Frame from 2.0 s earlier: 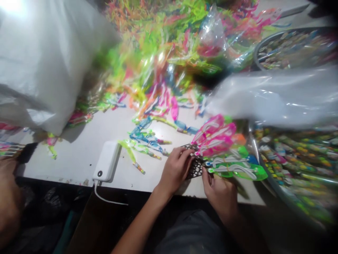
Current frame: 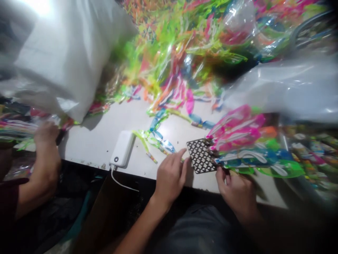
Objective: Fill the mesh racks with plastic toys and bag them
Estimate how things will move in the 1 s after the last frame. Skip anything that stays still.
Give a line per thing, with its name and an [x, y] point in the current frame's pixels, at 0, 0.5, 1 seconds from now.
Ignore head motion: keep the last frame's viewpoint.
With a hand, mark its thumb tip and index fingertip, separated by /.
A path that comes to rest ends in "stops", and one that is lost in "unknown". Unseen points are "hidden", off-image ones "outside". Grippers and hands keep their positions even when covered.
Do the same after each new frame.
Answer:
blue plastic toy: [167, 145] [198, 129] [187, 138]
left hand: [190, 162]/[190, 152] [196, 161]/[189, 145] [201, 145]/[198, 145]

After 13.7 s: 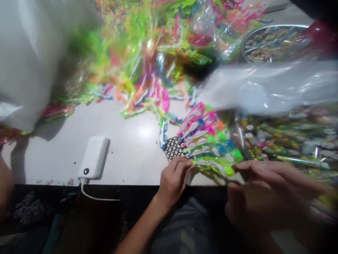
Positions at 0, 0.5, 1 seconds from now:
green plastic toy: [213, 166] [207, 161] [210, 159]
left hand: [191, 168]/[194, 164] [191, 167]/[192, 164] [180, 159]/[179, 150]
right hand: [230, 179]/[246, 171] [225, 160]/[235, 153] [202, 168]/[207, 154]

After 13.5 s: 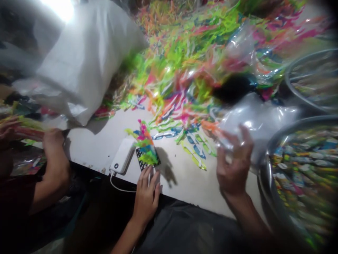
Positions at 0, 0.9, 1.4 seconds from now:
black mesh rack: [147, 157] [180, 157] [179, 157]
green plastic toy: hidden [231, 208] [141, 158]
left hand: [156, 183]/[159, 171] [220, 208]/[224, 186] [167, 158]/[164, 155]

